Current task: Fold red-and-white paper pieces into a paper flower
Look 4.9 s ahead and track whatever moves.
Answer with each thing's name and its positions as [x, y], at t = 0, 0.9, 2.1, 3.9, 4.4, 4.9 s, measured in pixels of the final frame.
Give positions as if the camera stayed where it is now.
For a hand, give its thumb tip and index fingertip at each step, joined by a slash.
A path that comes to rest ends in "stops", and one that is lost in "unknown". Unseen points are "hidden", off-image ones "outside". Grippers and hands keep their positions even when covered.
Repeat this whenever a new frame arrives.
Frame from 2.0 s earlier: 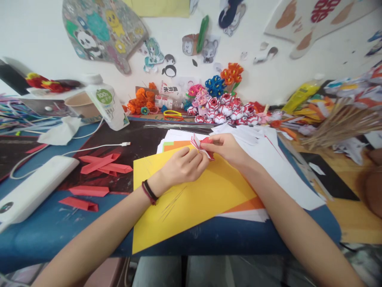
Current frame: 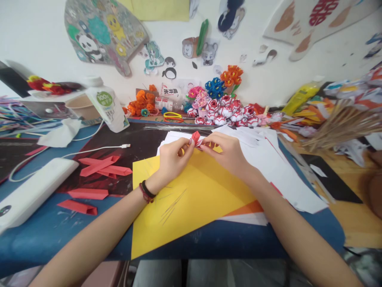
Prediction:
red-and-white paper flower: [196, 140] [198, 141] [195, 141] [193, 147] stops
left hand: [194, 144]/[191, 149] [194, 144]/[196, 142] [196, 147]/[198, 147] unknown
right hand: [203, 146]/[201, 147] [209, 143]/[209, 148] [204, 148]/[201, 149] [201, 155]/[203, 159] [200, 155]/[201, 160] unknown

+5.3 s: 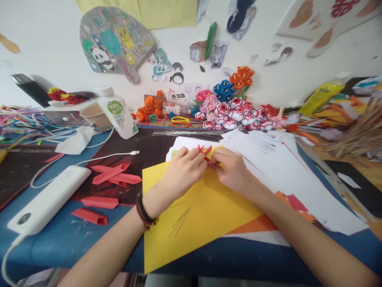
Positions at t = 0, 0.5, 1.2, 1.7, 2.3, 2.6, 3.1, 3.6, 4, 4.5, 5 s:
red-and-white paper flower: [205, 152] [206, 152] [207, 152] [209, 153] [212, 151] [210, 150] [209, 151] [212, 151] stops
left hand: [202, 163]/[199, 167] [204, 162]/[199, 166] [203, 160]/[199, 166] [206, 162]/[202, 165] [208, 160]/[208, 156] [208, 160]/[204, 160] [204, 160]/[203, 165] [204, 161]/[202, 166] [206, 161]/[201, 165] [206, 163]/[204, 168] [206, 165]/[204, 171]
right hand: [216, 162]/[213, 168] [218, 161]/[212, 168] [213, 162]/[212, 167] [221, 161]/[216, 167] [221, 157]/[218, 162] [217, 157]/[215, 160] [210, 154]/[211, 158] [216, 147]/[217, 152] [215, 149]/[216, 152] [217, 150]/[217, 154] [220, 148]/[220, 150]

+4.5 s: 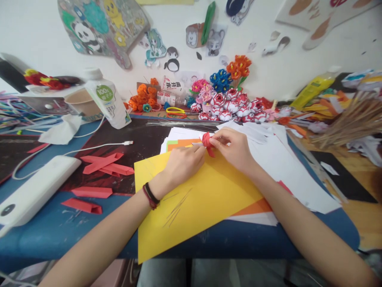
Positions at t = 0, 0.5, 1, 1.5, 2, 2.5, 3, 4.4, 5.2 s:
left hand: [201, 153]/[199, 158] [201, 154]/[199, 160] [196, 146]/[194, 151] [196, 145]/[195, 151] [198, 146]/[196, 150] [200, 150]/[197, 153] [198, 147]/[198, 148] [197, 146]/[198, 143] [201, 150]/[195, 157]
right hand: [212, 140]/[212, 144] [215, 138]/[215, 140] [212, 145]/[211, 147] [209, 146]/[206, 146] [209, 150]/[206, 147] [211, 149]/[205, 149] [209, 151]/[210, 151] [210, 149]/[210, 153] [211, 146]/[208, 146]

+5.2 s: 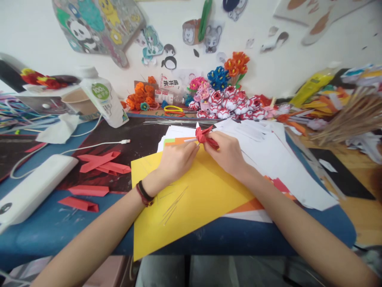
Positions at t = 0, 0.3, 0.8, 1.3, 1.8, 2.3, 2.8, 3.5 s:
red-and-white paper flower: [202, 136] [204, 137] [201, 140] [199, 142] [196, 139] [193, 137] [197, 140] [196, 141]
left hand: [197, 148]/[191, 155] [199, 150]/[192, 157] [195, 146]/[195, 128] [195, 146]/[192, 143] [191, 144]/[188, 143] [189, 142]/[191, 139] [190, 147]/[188, 142] [185, 145]/[186, 144]
right hand: [208, 143]/[205, 143] [210, 143]/[210, 149] [207, 143]/[201, 144] [206, 145]/[202, 147] [206, 146]/[203, 132] [206, 143]/[205, 133] [212, 142]/[207, 139] [211, 145]/[210, 144]

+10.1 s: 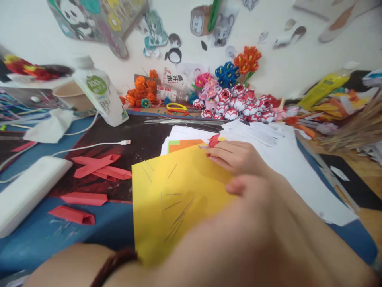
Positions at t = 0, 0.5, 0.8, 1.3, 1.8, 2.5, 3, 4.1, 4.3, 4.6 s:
red-and-white paper flower: [213, 143] [212, 143] [209, 142] [209, 142] [208, 141] [206, 137] [206, 136] [211, 146] stops
right hand: [214, 155]/[207, 156] [216, 151]/[209, 149] [214, 150]/[207, 146] [213, 149]/[208, 146] [213, 149]/[208, 146] [218, 146]/[211, 146] [217, 146]/[211, 147] [220, 159]/[220, 167] [223, 156]/[221, 162] [223, 151]/[216, 156]

